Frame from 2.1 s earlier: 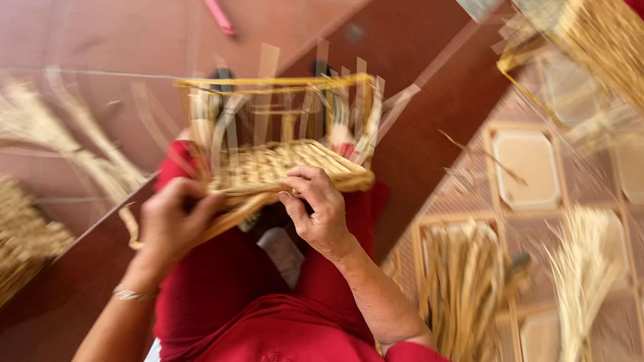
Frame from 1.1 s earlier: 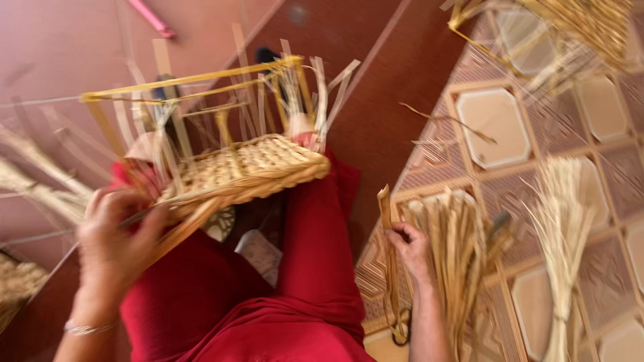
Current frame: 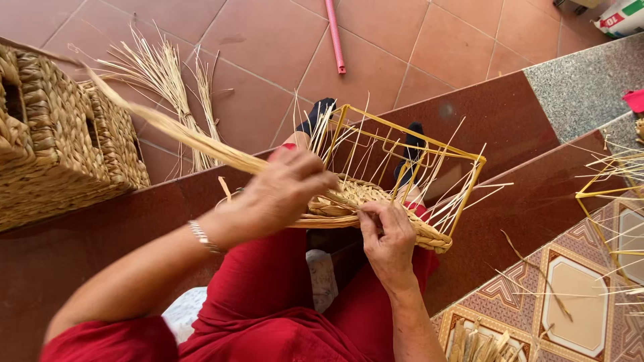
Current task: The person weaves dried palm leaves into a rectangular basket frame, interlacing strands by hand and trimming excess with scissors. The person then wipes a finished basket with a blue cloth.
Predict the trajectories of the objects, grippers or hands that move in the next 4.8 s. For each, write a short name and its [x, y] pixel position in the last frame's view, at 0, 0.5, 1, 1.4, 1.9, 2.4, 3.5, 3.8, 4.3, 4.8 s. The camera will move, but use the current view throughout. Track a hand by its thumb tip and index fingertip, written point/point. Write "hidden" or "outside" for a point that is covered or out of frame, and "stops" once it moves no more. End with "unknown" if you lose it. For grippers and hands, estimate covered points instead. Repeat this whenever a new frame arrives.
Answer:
long dried palm leaf strand: [216, 151] [277, 185] [289, 188] [274, 186] [268, 199] [287, 240] [269, 194] [238, 164] [322, 144] [286, 115]
left hand: [312, 185]/[336, 186] [345, 215]/[347, 209] [304, 226]/[310, 215] [332, 203]/[342, 196] [347, 188]/[340, 186] [328, 220]/[332, 194] [303, 231]/[298, 218] [303, 200]/[310, 180] [319, 193]/[333, 185] [311, 180]/[319, 170]
right hand: [360, 210]/[364, 206] [359, 209]/[363, 206] [351, 205]/[341, 194] [349, 207]/[349, 200] [354, 209]/[351, 203] [344, 211]/[342, 203] [334, 200]/[329, 192] [324, 210]/[326, 197] [332, 190]/[338, 185] [320, 206]/[319, 201]

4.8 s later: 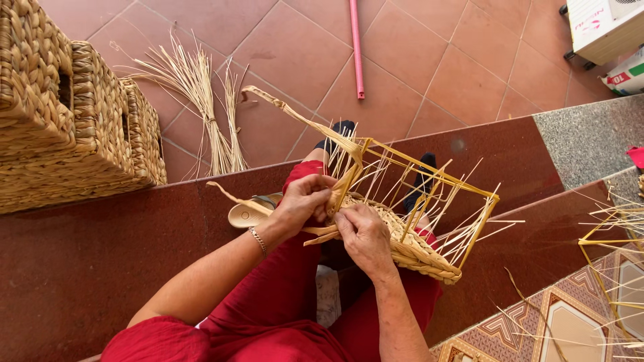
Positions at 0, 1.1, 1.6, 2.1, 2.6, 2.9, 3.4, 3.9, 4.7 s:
partly woven basket on yellow wire frame: [411, 211] [408, 208] [410, 205] [405, 208] [415, 204] [420, 182] [449, 213] [467, 235] [459, 236]
long dried palm leaf strand: [317, 128] [292, 162] [249, 189] [247, 209] [298, 157] [363, 137] [467, 168] [453, 216] [451, 215]
left hand: [331, 190]/[339, 182] [254, 186]/[250, 187] [262, 194]/[258, 204] [314, 215]/[307, 214] [301, 185]/[303, 168] [304, 201]/[306, 195] [370, 172]/[357, 143] [374, 207]/[367, 171] [462, 318]/[468, 319]
right hand: [338, 215]/[337, 211] [333, 209]/[341, 193] [333, 202]/[336, 196] [335, 203]/[342, 189] [341, 200]/[346, 188] [433, 198]/[436, 182] [526, 307]/[532, 289] [525, 354]/[545, 349] [514, 336]/[519, 332]

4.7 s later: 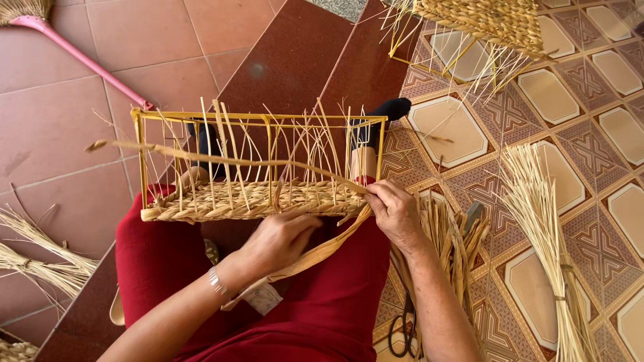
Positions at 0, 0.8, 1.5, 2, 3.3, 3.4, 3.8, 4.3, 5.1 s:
long dried palm leaf strand: [247, 162] [236, 209] [217, 231] [242, 201] hidden hidden hidden hidden hidden
long dried palm leaf strand: hidden hidden hidden hidden [95, 219] [166, 209] [247, 211] [228, 229] [214, 250]
left hand: [312, 228]/[318, 223] [332, 220]/[331, 194] [272, 217]/[255, 230] [231, 204]/[220, 199] [199, 157]/[211, 152] [279, 189]/[304, 186] [357, 199]/[356, 194] [347, 231]/[353, 210] [336, 176]/[340, 177]
right hand: [366, 195]/[367, 189] [358, 201]/[356, 196] [366, 189]/[366, 185] [413, 244]/[420, 241] [365, 188]/[366, 183] [370, 190]/[368, 190] [368, 199]/[367, 197] [365, 187]/[353, 179] [356, 199]/[352, 192]

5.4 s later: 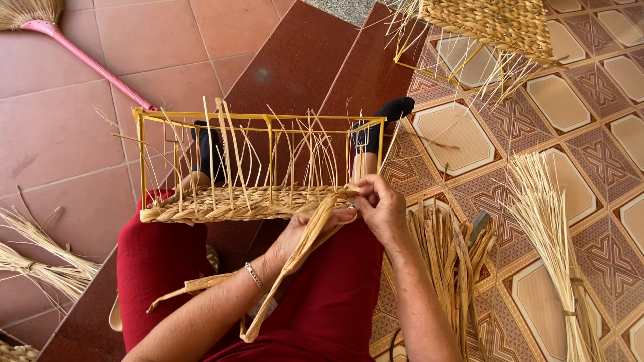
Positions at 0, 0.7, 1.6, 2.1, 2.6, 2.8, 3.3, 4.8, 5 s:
partly woven basket on yellow wire frame: [258, 173] [263, 171] [263, 171] [264, 171] [264, 171] [262, 172] [281, 168] [253, 170] [257, 170]
long dried palm leaf strand: [206, 283] [293, 247] [212, 220] [255, 218] [254, 201] [215, 235] [226, 272] [222, 221] [234, 225]
black metal scissors: [395, 344] [395, 344] [395, 344] [395, 344] [395, 344] [395, 344] hidden [412, 329] [412, 340]
left hand: [326, 210]/[342, 204] [288, 215]/[296, 208] [268, 189]/[286, 171] [338, 196]/[325, 192] [339, 249]/[344, 225] [286, 201]/[287, 186] [289, 249]/[281, 247] [177, 237]/[163, 232] [187, 245]/[171, 236]
right hand: [352, 197]/[356, 189] [348, 194]/[360, 204] [339, 207]/[335, 200] [351, 201]/[347, 198] [335, 196]/[336, 194] [336, 213]/[335, 202] [352, 191]/[355, 197] [422, 322]/[431, 328] [405, 348]/[417, 344]

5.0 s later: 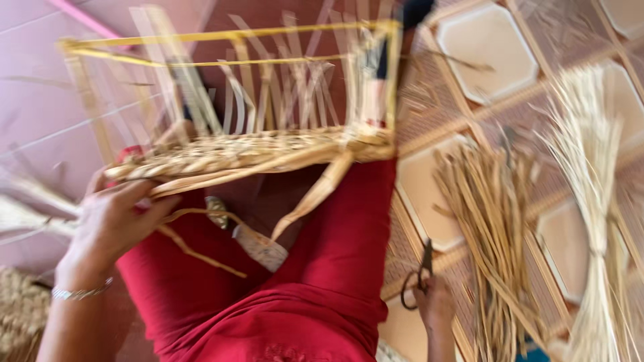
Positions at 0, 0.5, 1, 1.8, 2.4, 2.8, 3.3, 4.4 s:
partly woven basket on yellow wire frame: [241, 111] [247, 121] [266, 125] [277, 123] [267, 118] [269, 119] [271, 124] [261, 123]
long dried palm leaf strand: [216, 179] [167, 203] stops
black metal scissors: [422, 279] [435, 245] [308, 211] [287, 207] [267, 196] [268, 197] [262, 199] [324, 227]
left hand: [173, 201]/[154, 193] [217, 173]/[214, 168] [226, 184]/[227, 182] [256, 154]/[254, 155] [266, 162]/[253, 159] [266, 165]/[255, 161] [269, 167]/[262, 164] [203, 240]/[196, 242]
right hand: [414, 285]/[426, 281] [428, 260]/[442, 235] [312, 251]/[321, 180] [299, 247]/[304, 178] [281, 231]/[289, 171] [281, 223]/[287, 173] [280, 220]/[277, 184] [337, 267]/[335, 202]

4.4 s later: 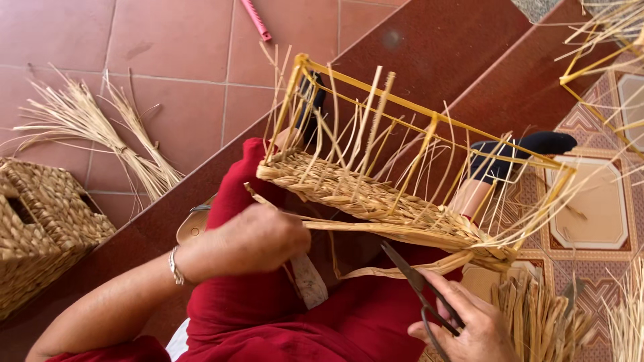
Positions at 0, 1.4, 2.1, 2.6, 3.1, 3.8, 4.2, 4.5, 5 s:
partly woven basket on yellow wire frame: [402, 171] [374, 166] [373, 163] [375, 154] [374, 151] [380, 159] [380, 156] [384, 156] [384, 162]
long dried palm leaf strand: [347, 226] [312, 212] [331, 215] [337, 211] [342, 203] [292, 209] [299, 217] [302, 235] [354, 236]
black metal scissors: [421, 289] [298, 227] [331, 259] [459, 327] [429, 326] outside stops
left hand: [303, 247]/[295, 245] [287, 204]/[293, 209] [289, 217]/[293, 228] [366, 277]/[369, 243] [388, 254]/[393, 233] [384, 208]/[414, 203] [434, 208]/[422, 198] [413, 196]/[427, 203] [367, 206]/[381, 194]
right hand: [406, 327]/[424, 264] [332, 234]/[338, 220] [358, 278]/[358, 247] [446, 333]/[463, 328] [420, 319]/[430, 319] [429, 226]/[431, 214] [443, 220]/[440, 211] [439, 211]/[437, 205] [426, 212]/[431, 210]

